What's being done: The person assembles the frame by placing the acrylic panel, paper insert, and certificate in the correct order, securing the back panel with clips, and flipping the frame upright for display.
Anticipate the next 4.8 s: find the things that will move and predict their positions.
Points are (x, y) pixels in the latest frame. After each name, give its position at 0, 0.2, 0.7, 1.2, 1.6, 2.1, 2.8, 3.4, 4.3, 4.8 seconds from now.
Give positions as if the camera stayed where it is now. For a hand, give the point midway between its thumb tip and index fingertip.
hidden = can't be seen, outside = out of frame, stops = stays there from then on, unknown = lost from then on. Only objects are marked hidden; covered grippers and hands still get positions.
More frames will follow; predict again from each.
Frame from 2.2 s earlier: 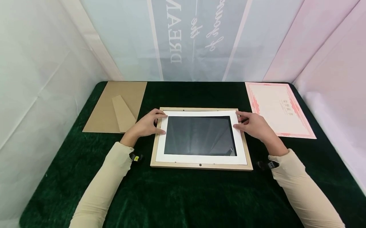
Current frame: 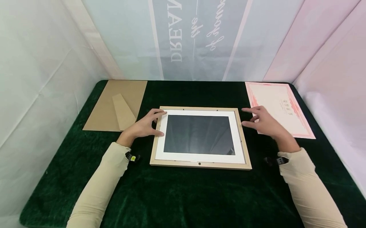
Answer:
wooden picture frame: (200, 136) (200, 136) (200, 136) (201, 135) (205, 136) (206, 133) (206, 130) (203, 125) (199, 126) (198, 125)
white paper mat insert: (199, 135) (199, 135) (199, 135) (201, 134) (204, 134) (206, 131) (206, 128) (203, 123) (199, 125) (198, 124)
left hand: (167, 124) (165, 122) (164, 121) (166, 116) (170, 120) (172, 116) (166, 125) (158, 120) (166, 120) (168, 117)
right hand: (247, 117) (264, 110) (288, 114) (267, 114) (250, 116) (254, 118) (253, 118) (251, 124) (240, 143) (235, 146)

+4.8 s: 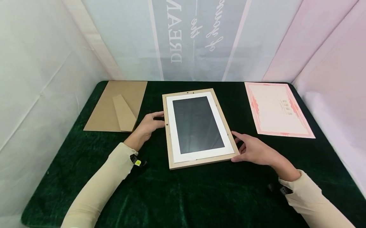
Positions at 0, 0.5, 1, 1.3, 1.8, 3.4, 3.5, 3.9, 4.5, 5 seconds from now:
wooden picture frame: (198, 125) (198, 124) (198, 119) (198, 117) (198, 112) stops
white paper mat insert: (198, 124) (197, 122) (198, 118) (198, 115) (198, 110) stops
pink-bordered certificate: (277, 108) (277, 108) (277, 108) (277, 108) (277, 108) (277, 108) (277, 108) (276, 108) (280, 106) (279, 96)
right hand: (235, 146) (233, 146) (233, 142) (231, 140) (230, 135) (312, 125) unknown

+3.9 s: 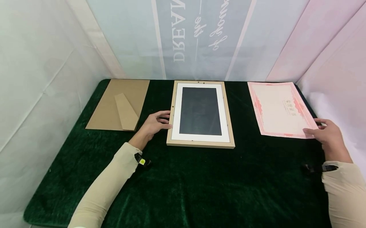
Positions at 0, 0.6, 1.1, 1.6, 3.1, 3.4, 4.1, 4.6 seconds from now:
pink-bordered certificate: (281, 109) (284, 107) (285, 98) (274, 93) (217, 110) (210, 115) (208, 115) (204, 117)
left hand: (173, 119) (173, 120) (173, 120) (173, 120) (179, 97) (182, 97) (181, 99) (178, 98)
right hand: (318, 125) (325, 112) (322, 97) (302, 91) (212, 123) (200, 129) (191, 138) (218, 121)

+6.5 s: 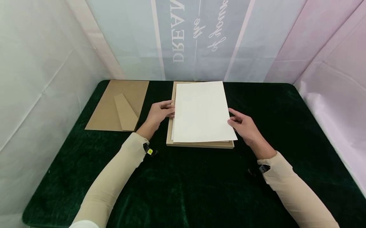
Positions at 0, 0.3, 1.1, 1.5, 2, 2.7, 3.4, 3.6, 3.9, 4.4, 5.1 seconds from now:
left hand: (176, 105) (174, 108) (182, 120) (183, 122) (183, 127) (183, 128) (183, 129) (184, 130) (184, 130) (160, 113) (97, 116)
right hand: (233, 114) (230, 112) (227, 112) (227, 112) (223, 116) (219, 123) (217, 124) stops

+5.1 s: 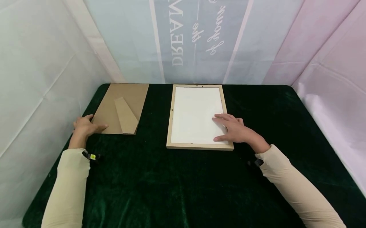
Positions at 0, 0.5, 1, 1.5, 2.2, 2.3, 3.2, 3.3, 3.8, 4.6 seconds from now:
brown back panel with stand: (120, 108) (120, 108) (120, 109) (119, 109) (119, 110) (120, 110) (129, 111) (130, 112) (133, 111) (150, 110)
left hand: (98, 119) (97, 121) (99, 121) (97, 119) (94, 116) (94, 117) (103, 119) (104, 120) (106, 120) (121, 118)
right hand: (216, 129) (217, 129) (217, 129) (217, 129) (208, 125) (203, 124) (153, 114) (153, 115) (156, 116) (173, 114)

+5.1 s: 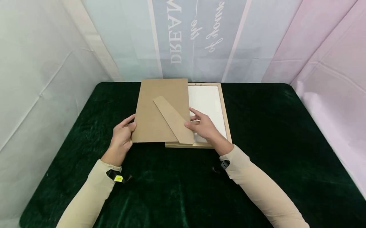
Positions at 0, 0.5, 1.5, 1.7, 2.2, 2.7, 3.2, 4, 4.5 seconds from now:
brown back panel with stand: (164, 110) (179, 111) (200, 113) (198, 113) stops
left hand: (135, 118) (153, 117) (177, 119) (175, 118) (175, 122) (175, 122) (184, 128) (185, 130) (186, 131)
right hand: (189, 115) (207, 116) (228, 117) (226, 117) (225, 118) (224, 118) (223, 118) (212, 122) (207, 119)

